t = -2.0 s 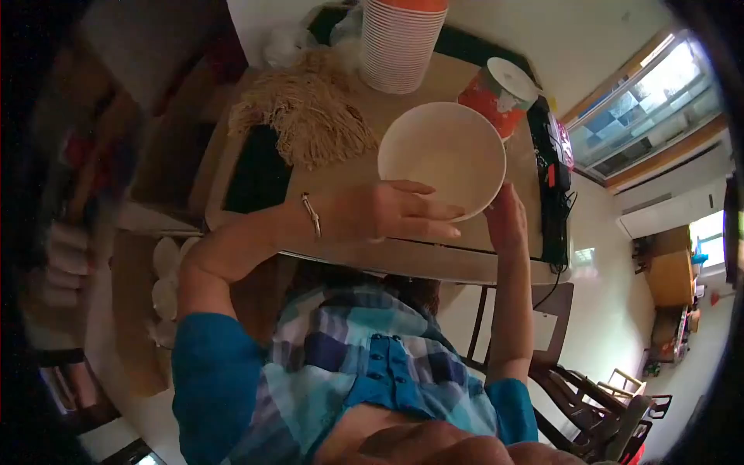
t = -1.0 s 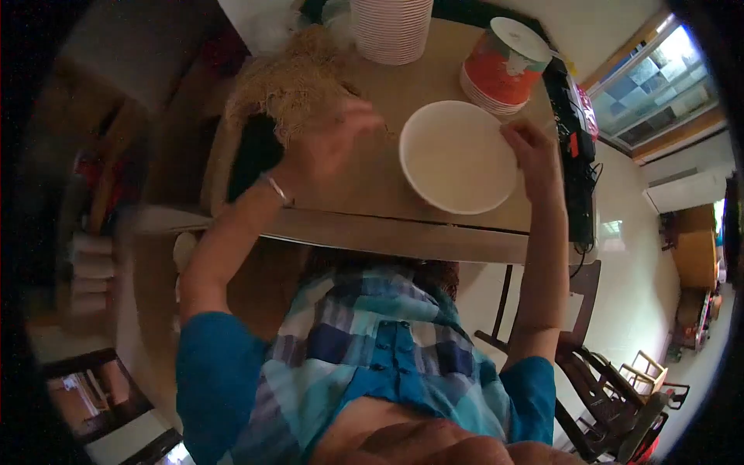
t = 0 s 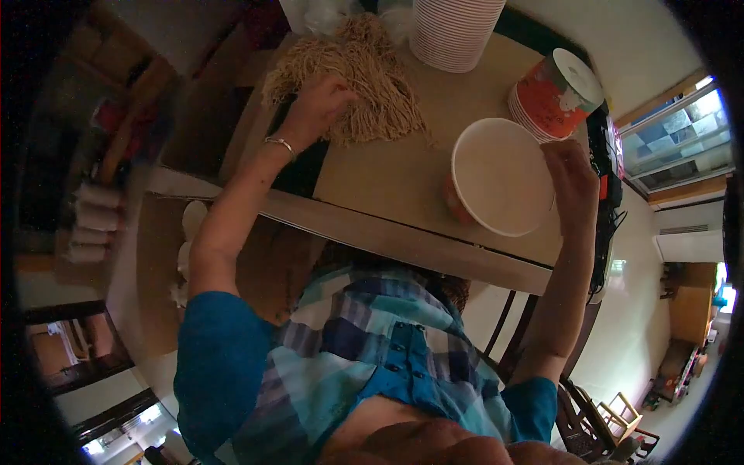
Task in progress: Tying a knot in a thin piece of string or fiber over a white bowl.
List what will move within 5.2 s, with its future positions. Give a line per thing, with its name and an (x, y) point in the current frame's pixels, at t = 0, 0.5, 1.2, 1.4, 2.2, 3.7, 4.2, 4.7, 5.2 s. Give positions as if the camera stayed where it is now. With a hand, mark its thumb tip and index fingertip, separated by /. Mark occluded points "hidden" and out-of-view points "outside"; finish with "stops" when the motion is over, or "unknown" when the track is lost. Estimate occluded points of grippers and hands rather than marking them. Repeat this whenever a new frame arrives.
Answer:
thin tan piece of string: hidden hidden (424, 173) (433, 202) (435, 207) (463, 209) (484, 170) hidden hidden
thin metal threading needle: hidden hidden hidden hidden hidden (456, 211) (472, 185) (450, 183) (450, 182)
left hand: (339, 105)/(351, 97) (347, 109)/(355, 105) (403, 166)/(406, 154) (410, 204)/(417, 196) (418, 217)/(417, 212) (455, 208)/(455, 204) (428, 148)/(432, 145) (431, 174)/(435, 162) (429, 176)/(432, 164)
right hand: (550, 155)/(548, 149) (538, 178)/(538, 172) (392, 235)/(389, 211) (442, 193)/(418, 178) (459, 202)/(432, 189) (467, 227)/(467, 225) (500, 181)/(498, 178) (471, 181)/(467, 182) (463, 178)/(461, 184)

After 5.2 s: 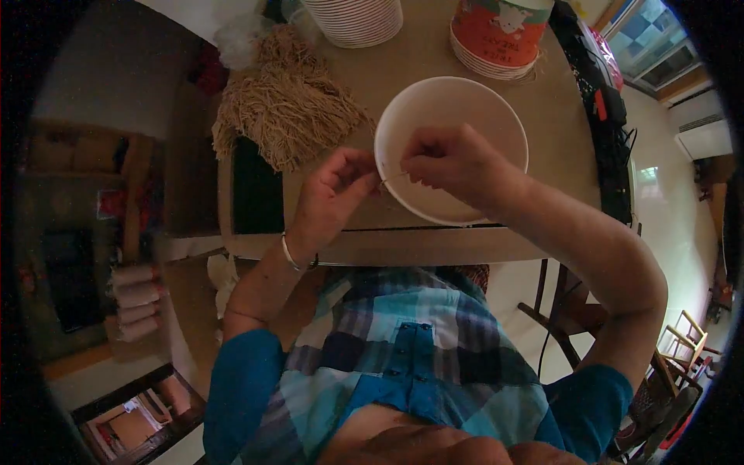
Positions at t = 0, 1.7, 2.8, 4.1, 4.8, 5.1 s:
thin tan piece of string: hidden (392, 203) hidden hidden hidden (397, 153)
left hand: (372, 176)/(373, 162) (375, 174)/(377, 159) (376, 162)/(379, 152) (373, 162)/(373, 157) (375, 167)/(374, 156) (349, 153)/(351, 147)
right hand: (406, 167)/(410, 172) (406, 167)/(409, 168) (393, 162)/(395, 158) (392, 161)/(393, 161) (397, 161)/(396, 161) (410, 156)/(412, 157)

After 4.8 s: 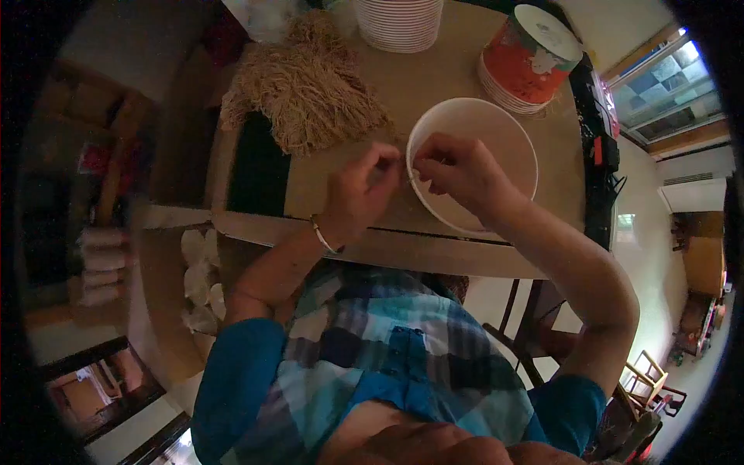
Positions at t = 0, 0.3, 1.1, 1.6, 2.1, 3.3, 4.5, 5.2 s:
thin tan piece of string: hidden (424, 159) (438, 185) (429, 172) (416, 166) (445, 225) stops
thin metal threading needle: (414, 178) (423, 176) (440, 213) (438, 201) hidden hidden hidden hidden
left hand: (394, 168)/(396, 158) (380, 149)/(383, 144) (415, 179)/(412, 188) (402, 166)/(396, 172) (395, 167)/(396, 152) (386, 199)/(388, 190) (396, 167)/(400, 158) (398, 164)/(401, 160)
right hand: (420, 167)/(417, 167) (437, 165)/(437, 166) (442, 198)/(443, 189) (443, 183)/(445, 182) (434, 170)/(435, 164) (427, 170)/(428, 173) (420, 167)/(421, 167) (422, 171)/(420, 167)

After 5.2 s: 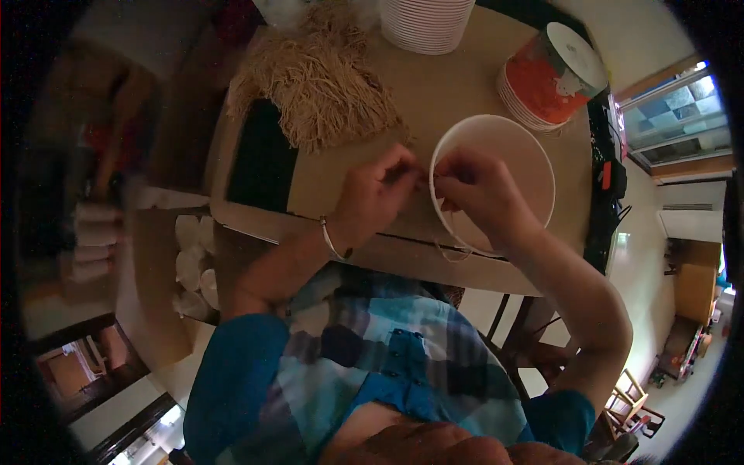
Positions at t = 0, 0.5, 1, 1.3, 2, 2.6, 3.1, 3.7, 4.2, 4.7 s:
orange paper bowl with white interior: (492, 186) (491, 187) (484, 188) (479, 188) (474, 182) (471, 179) (473, 176) (479, 176) (478, 180) (476, 186)
thin tan piece of string: (448, 242) (429, 202) (422, 221) (428, 229) (421, 236) (422, 234) (422, 233) (406, 242) (435, 203) (432, 202)
left hand: (411, 172)/(415, 168) (385, 159)/(389, 161) (397, 171)/(400, 174) (399, 171)/(404, 173) (421, 161)/(423, 158) (441, 155)/(435, 155) (447, 155)/(441, 149) (440, 138)/(445, 135) (428, 214)/(420, 201) (436, 234)/(432, 229)
right hand: (436, 182)/(433, 178) (450, 183)/(444, 193) (457, 163)/(448, 171) (442, 173)/(437, 179) (434, 190)/(434, 177) (446, 206)/(417, 168) (449, 200)/(429, 161) (440, 171)/(440, 161) (435, 180)/(439, 187) (427, 179)/(425, 185)

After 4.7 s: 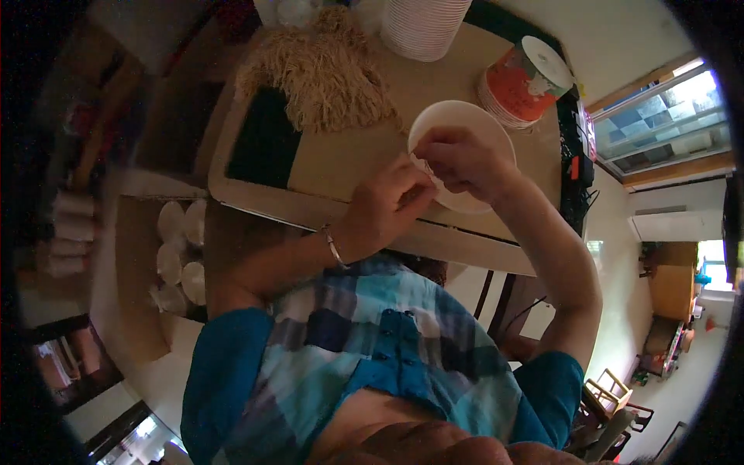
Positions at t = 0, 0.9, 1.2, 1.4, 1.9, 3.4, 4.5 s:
thin tan piece of string: (425, 169) (404, 180) (414, 187) (414, 190) (431, 203) (437, 197) (428, 206)
left hand: (430, 194)/(427, 190) (407, 164)/(407, 165) (415, 163)/(414, 160) (422, 169)/(420, 163) (444, 269)/(460, 241) (419, 161)/(417, 158) (400, 142)/(405, 139)
right hand: (421, 151)/(419, 157) (427, 153)/(426, 157) (426, 148)/(425, 154) (425, 151)/(426, 157) (428, 163)/(426, 160) (440, 169)/(437, 166) (408, 177)/(414, 180)

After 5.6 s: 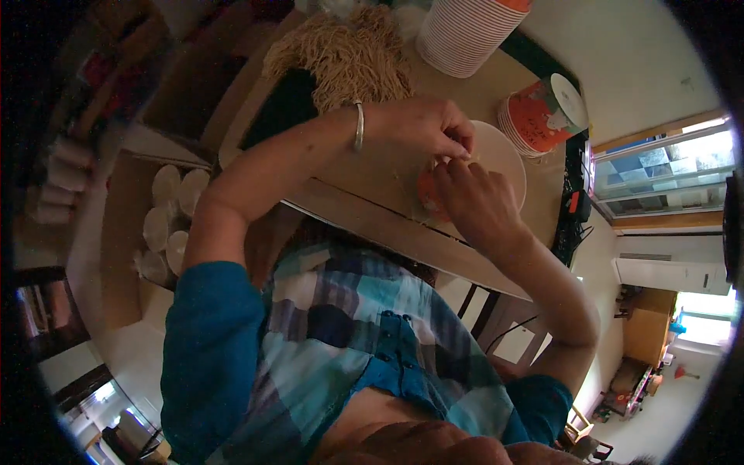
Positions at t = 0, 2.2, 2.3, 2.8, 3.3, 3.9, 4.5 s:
orange paper bowl with white interior: (474, 172) (486, 173) (485, 173) (488, 174) (490, 174) (495, 178) (496, 179)
thin tan piece of string: (456, 160) (443, 180) (446, 195) (458, 217) (440, 220) stops
left hand: (461, 160)/(462, 157) (443, 205)/(437, 199) (441, 223)/(437, 214) (441, 260)/(450, 251) (434, 180)/(440, 170) (438, 182)/(441, 174) (449, 176)/(454, 184)
right hand: (452, 193)/(445, 171) (451, 168)/(447, 172) (451, 169)/(447, 174) (454, 165)/(450, 173) (455, 164)/(451, 175) stops

